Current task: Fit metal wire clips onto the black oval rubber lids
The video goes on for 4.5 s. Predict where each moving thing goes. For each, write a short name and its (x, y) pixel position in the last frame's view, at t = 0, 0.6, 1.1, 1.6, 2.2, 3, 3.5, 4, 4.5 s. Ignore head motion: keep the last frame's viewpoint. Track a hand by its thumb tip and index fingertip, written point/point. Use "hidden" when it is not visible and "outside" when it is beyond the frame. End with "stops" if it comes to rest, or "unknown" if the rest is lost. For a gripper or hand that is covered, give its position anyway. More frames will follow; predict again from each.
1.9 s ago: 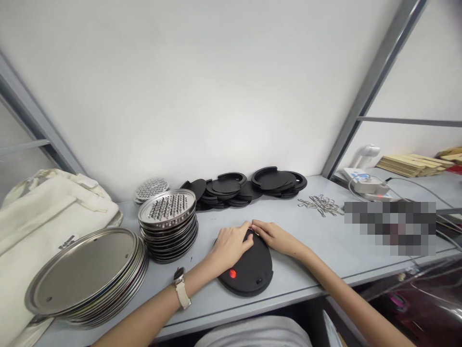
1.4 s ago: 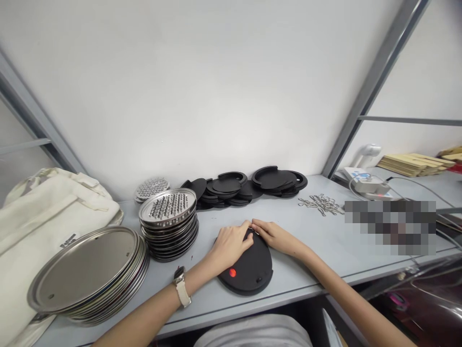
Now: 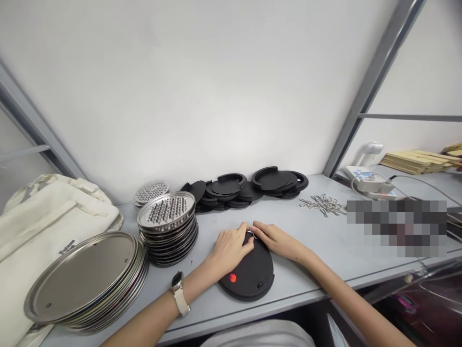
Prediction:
left hand: (251, 239)/(248, 234) (250, 233)/(247, 233) (243, 228)/(244, 230) (242, 230)/(244, 229) (243, 229)/(245, 228) (251, 238)/(242, 239) stops

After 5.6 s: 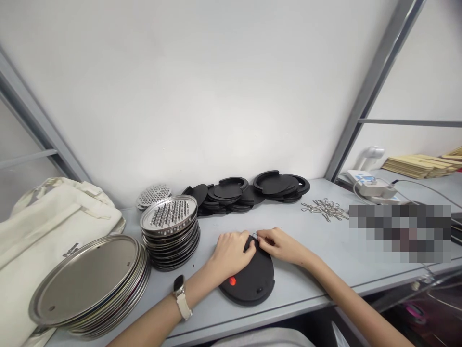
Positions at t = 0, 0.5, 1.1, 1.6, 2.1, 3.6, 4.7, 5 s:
left hand: (252, 242)/(246, 244) (253, 245)/(248, 248) (253, 245)/(248, 249) (254, 246)/(252, 243) (254, 245)/(251, 240) (254, 246)/(255, 245) (255, 245)/(252, 234) (255, 245)/(252, 236)
right hand: (260, 241)/(272, 246) (256, 235)/(265, 247) (256, 236)/(265, 249) (256, 236)/(263, 249) (256, 235)/(261, 248) (259, 241)/(264, 250) (258, 240)/(265, 250) (258, 238)/(254, 246)

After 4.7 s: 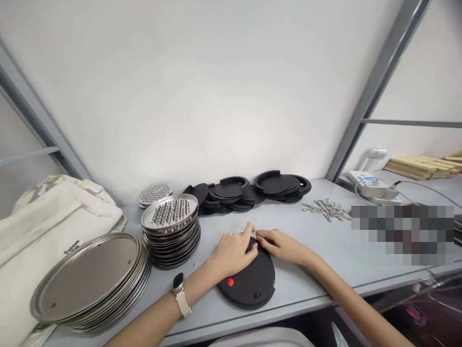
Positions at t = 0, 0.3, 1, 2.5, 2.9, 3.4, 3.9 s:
right hand: (259, 239)/(265, 250) (259, 237)/(255, 246) (258, 237)/(252, 244) (259, 238)/(254, 249) (259, 239)/(265, 253) (259, 239)/(261, 251) (259, 240)/(260, 252)

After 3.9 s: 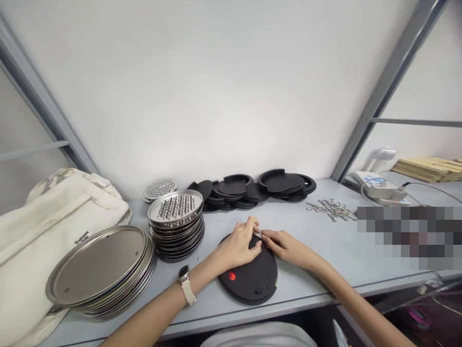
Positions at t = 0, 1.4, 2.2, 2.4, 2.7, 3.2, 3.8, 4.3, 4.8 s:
left hand: (258, 243)/(261, 230) (259, 244)/(262, 231) (258, 244)/(263, 231) (259, 245)/(263, 232) (254, 238)/(262, 228) (253, 235)/(248, 235) (258, 247)/(252, 246) (260, 246)/(262, 235) (260, 245)/(261, 241)
right hand: (263, 236)/(264, 248) (264, 239)/(268, 251) (264, 238)/(265, 249) (264, 238)/(264, 248) (264, 237)/(271, 250) (265, 235)/(273, 247) (263, 238)/(269, 251) (264, 239)/(271, 253) (264, 240)/(266, 253)

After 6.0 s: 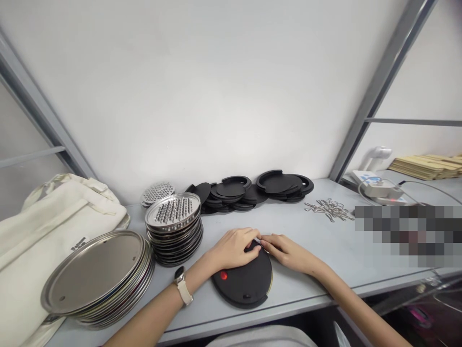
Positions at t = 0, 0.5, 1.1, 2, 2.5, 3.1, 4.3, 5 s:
left hand: (258, 248)/(257, 246) (259, 249)/(257, 245) (258, 248)/(257, 244) (258, 248)/(257, 245) (258, 249)/(257, 246) (257, 250)/(257, 238) (258, 249)/(245, 255) (257, 250)/(245, 254)
right hand: (262, 241)/(262, 254) (262, 241)/(266, 256) (262, 241)/(266, 255) (261, 241)/(265, 255) (261, 241)/(264, 255) (261, 242)/(270, 254) (263, 239)/(264, 245) (262, 239)/(271, 248)

